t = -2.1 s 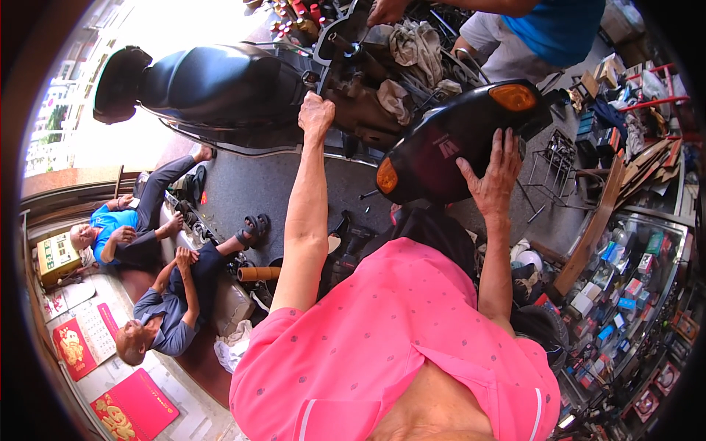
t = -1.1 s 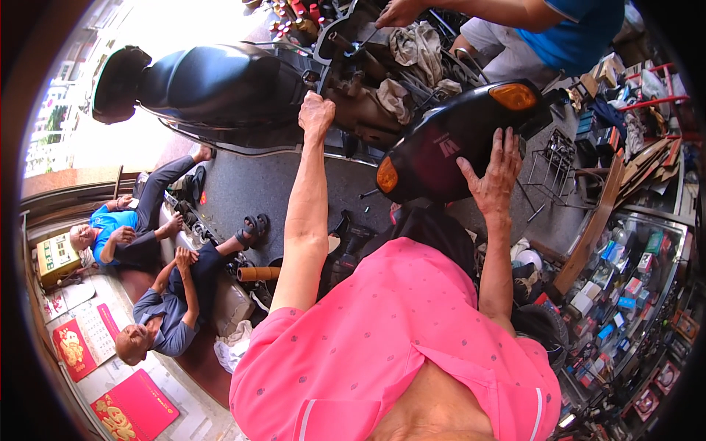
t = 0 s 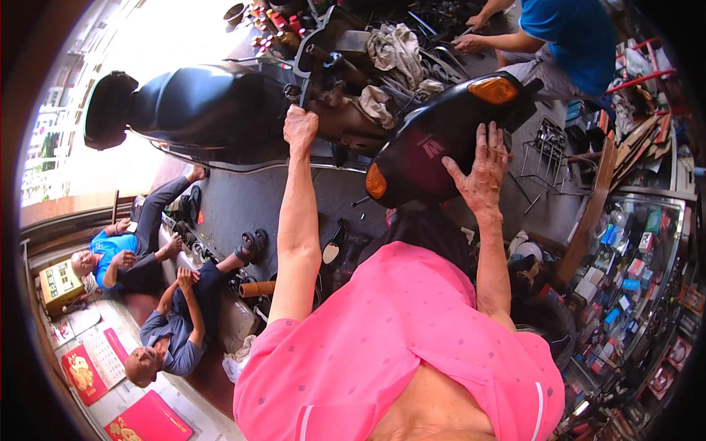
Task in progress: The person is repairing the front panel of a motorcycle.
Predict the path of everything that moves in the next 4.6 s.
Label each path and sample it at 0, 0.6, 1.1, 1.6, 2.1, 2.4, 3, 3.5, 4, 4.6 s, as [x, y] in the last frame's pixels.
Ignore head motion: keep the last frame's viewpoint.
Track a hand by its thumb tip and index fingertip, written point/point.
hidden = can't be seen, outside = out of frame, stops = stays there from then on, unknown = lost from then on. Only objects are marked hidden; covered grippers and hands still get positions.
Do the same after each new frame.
left hand: [308, 116]/[303, 116] [308, 115]/[303, 114] [310, 116]/[303, 116] [309, 119]/[300, 116] [311, 162]/[308, 150] [265, 198]/[260, 192] [219, 58]/[220, 55] [249, 63]/[245, 60] [260, 75]/[253, 76] [258, 76]/[251, 77]
right hand: [447, 159]/[484, 125] [447, 159]/[484, 125] [458, 156]/[476, 138] [392, 149]/[399, 133] [310, 108]/[341, 91] [295, 99]/[323, 93] [321, 91]/[334, 87] [298, 92]/[305, 83] [290, 99]/[290, 91] [292, 96]/[292, 86]

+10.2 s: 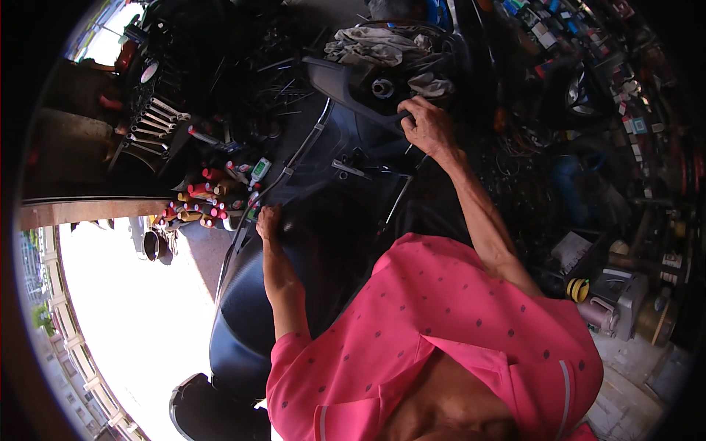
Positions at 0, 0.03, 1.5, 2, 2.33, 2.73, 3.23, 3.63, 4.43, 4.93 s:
left hand: [276, 208]/[270, 212] [277, 206]/[271, 211] [273, 210]/[265, 216] [273, 210]/[267, 216] [273, 209]/[267, 216] [274, 211]/[266, 215] [273, 212]/[267, 217] [270, 221]/[262, 226] [273, 213]/[267, 218] [273, 210]/[268, 216]

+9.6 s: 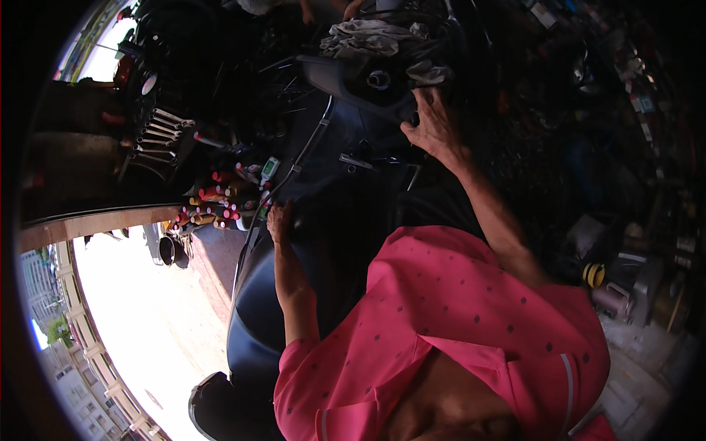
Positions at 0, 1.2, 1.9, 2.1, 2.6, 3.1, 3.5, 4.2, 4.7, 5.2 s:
right hand: [407, 121]/[418, 90] [413, 134]/[427, 102] [413, 132]/[426, 98] [413, 133]/[425, 100] [412, 133]/[425, 100] [412, 133]/[425, 99] [413, 132]/[426, 97] [412, 133]/[426, 99] stops

